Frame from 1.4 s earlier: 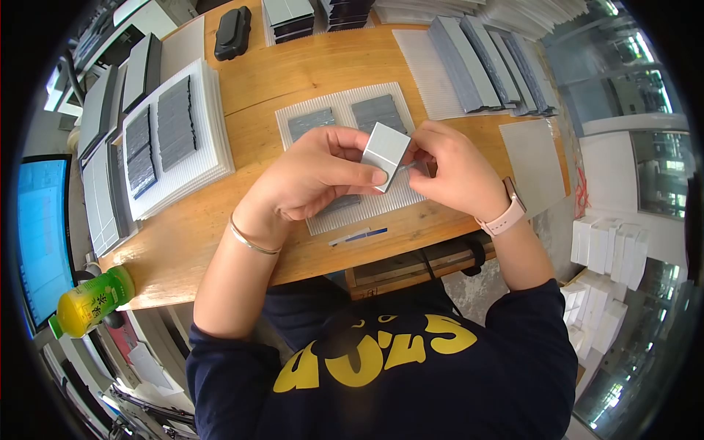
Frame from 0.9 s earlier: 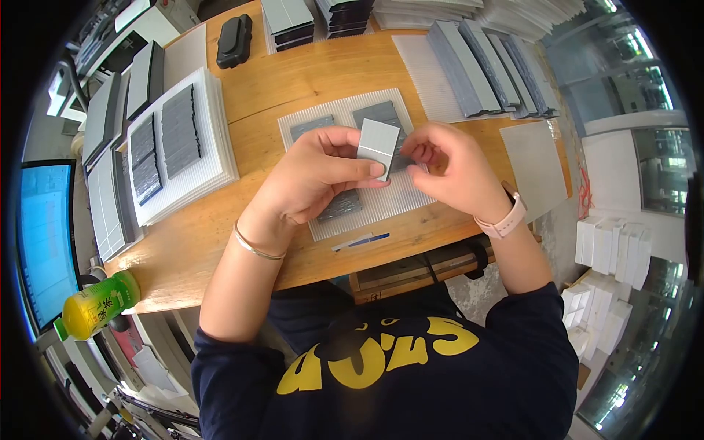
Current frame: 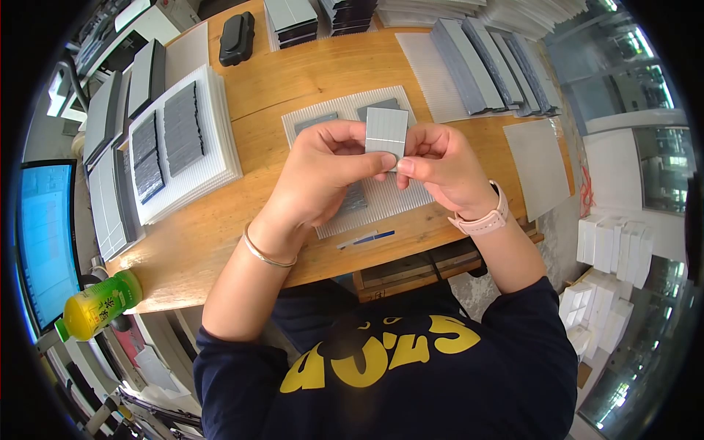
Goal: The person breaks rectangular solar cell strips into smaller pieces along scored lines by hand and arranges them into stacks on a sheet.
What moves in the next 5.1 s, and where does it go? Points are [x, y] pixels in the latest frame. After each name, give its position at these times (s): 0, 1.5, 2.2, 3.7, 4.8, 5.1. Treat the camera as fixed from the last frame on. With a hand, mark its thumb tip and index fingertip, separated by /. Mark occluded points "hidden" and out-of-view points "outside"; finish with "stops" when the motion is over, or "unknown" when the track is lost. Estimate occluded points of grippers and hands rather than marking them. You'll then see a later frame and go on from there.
stack of gray scored solar cell pieces: [386, 135] [386, 158] [377, 146] [385, 162] [358, 124] [373, 117]
narrow blue-gray solar cell strips: hidden [423, 178] [415, 198] hidden hidden hidden
left hand: [387, 162]/[390, 142] [384, 182]/[390, 162] [377, 172]/[384, 151] [386, 188]/[392, 161] [370, 143]/[372, 124] [368, 137]/[367, 125]
right hand: [404, 164]/[398, 154] [432, 181]/[432, 173] [434, 200]/[439, 195] [431, 195]/[433, 192] [373, 162]/[355, 79] [384, 155]/[365, 76]

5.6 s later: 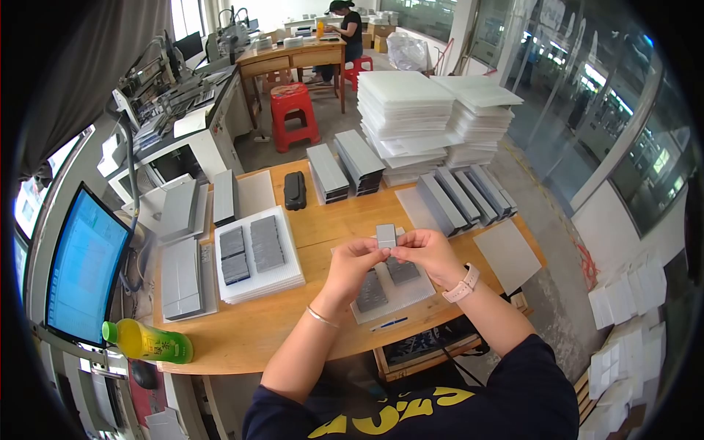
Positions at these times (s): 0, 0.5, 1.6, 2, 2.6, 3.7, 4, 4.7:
stack of gray scored solar cell pieces: [386, 238] [389, 241] [374, 230] [377, 232] [381, 235] [382, 236] [393, 248] [393, 249]
narrow blue-gray solar cell strips: hidden hidden [420, 278] [409, 277] [406, 280] [416, 298] [416, 281] [413, 287]
left hand: [385, 252]/[385, 247] [389, 250]/[389, 250] [375, 240]/[378, 241] [378, 242]/[381, 244] [381, 245]/[384, 247] [381, 245]/[385, 245] [391, 257]/[395, 257] [390, 260]/[394, 256]
right hand: [396, 252]/[395, 247] [404, 253]/[400, 248] [421, 279]/[419, 277] [417, 278]/[419, 275] [416, 281]/[420, 278] [428, 297]/[431, 295] [424, 284]/[425, 279] [423, 287]/[419, 278]

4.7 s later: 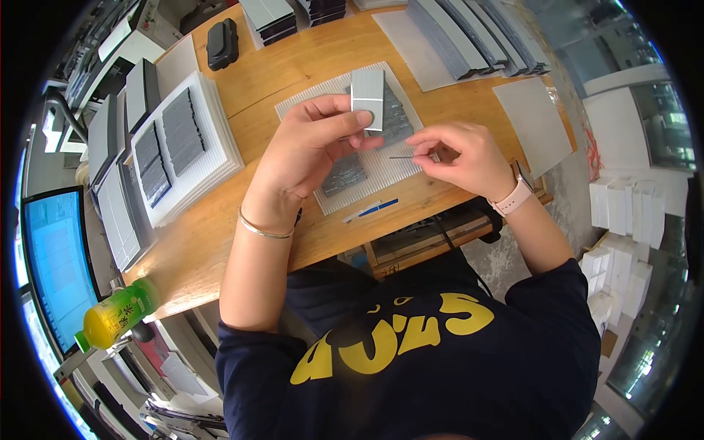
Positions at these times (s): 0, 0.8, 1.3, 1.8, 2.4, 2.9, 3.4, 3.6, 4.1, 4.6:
stack of gray scored solar cell pieces: [367, 98] [378, 100] [362, 89] [347, 79] [338, 81] stops
narrow blue-gray solar cell strips: [407, 157] [399, 149] [404, 149] [388, 158] [387, 159] [392, 159] [391, 157] [391, 158] [393, 151] [392, 156]
left hand: [362, 118]/[370, 111] [376, 121]/[378, 112] [363, 112]/[363, 106] [346, 100]/[350, 95] [344, 103]/[342, 104] [345, 100]/[349, 100] [345, 106]/[342, 104] [345, 108]/[342, 104] [343, 103]/[347, 102] [345, 102]/[349, 100]
right hand: [423, 158]/[417, 145] [397, 143]/[392, 121] [415, 157]/[418, 148] [409, 155]/[404, 149] [399, 148]/[392, 144] [404, 150]/[400, 142] [407, 160]/[404, 155] [406, 159]/[405, 154] [406, 147]/[406, 140] [408, 153]/[404, 145]

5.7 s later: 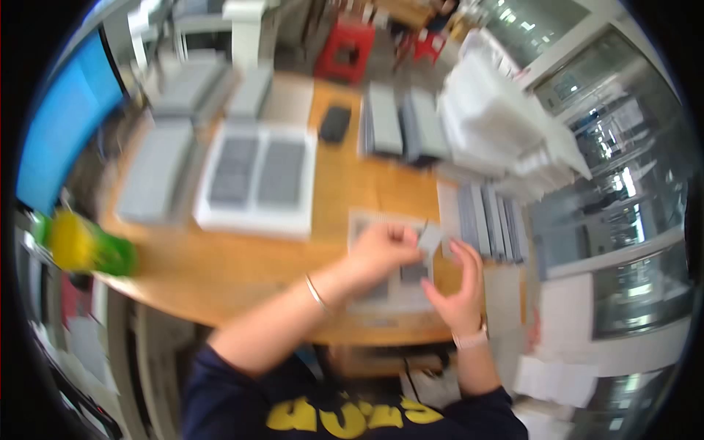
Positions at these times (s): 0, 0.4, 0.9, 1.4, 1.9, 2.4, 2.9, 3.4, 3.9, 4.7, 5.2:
left hand: [422, 256]/[416, 251] [417, 237]/[413, 233] [420, 230]/[429, 225] [420, 234]/[424, 229] [424, 237]/[427, 229] [416, 229]/[419, 223] [412, 228]/[418, 224] [412, 227]/[417, 223] [422, 226]/[427, 231] [417, 231]/[421, 230] [425, 233]/[430, 231]
right hand: [428, 281]/[454, 246] [426, 250]/[450, 204] [418, 264]/[452, 198] [418, 263]/[453, 208] [422, 262]/[447, 210] [425, 253]/[441, 212] [424, 254]/[439, 214] stops

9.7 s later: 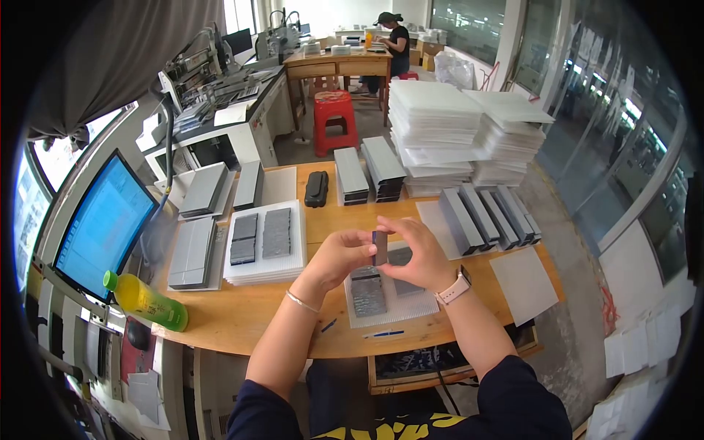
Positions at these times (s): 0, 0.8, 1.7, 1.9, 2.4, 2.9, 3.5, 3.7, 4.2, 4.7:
stack of gray scored solar cell pieces: [380, 247] [380, 250] [377, 233] [378, 235] [377, 234] [377, 223] [283, 358] [288, 344] [302, 320] [353, 361]
left hand: [374, 247]/[379, 240] [372, 241]/[387, 238] [379, 243]/[377, 236] [380, 244]/[381, 238] [379, 242]/[379, 236] [378, 234]/[372, 221] [286, 363]/[284, 355] [290, 347]/[290, 342] [306, 326]/[304, 314] [353, 366]/[350, 359]
right hand: [385, 265]/[382, 218] [387, 267]/[383, 219] [389, 246]/[391, 232] [391, 245]/[391, 240] [389, 248]/[388, 241] [394, 256]/[407, 202] [457, 271]/[466, 281] outside/[538, 428] outside [397, 347]/[391, 334]

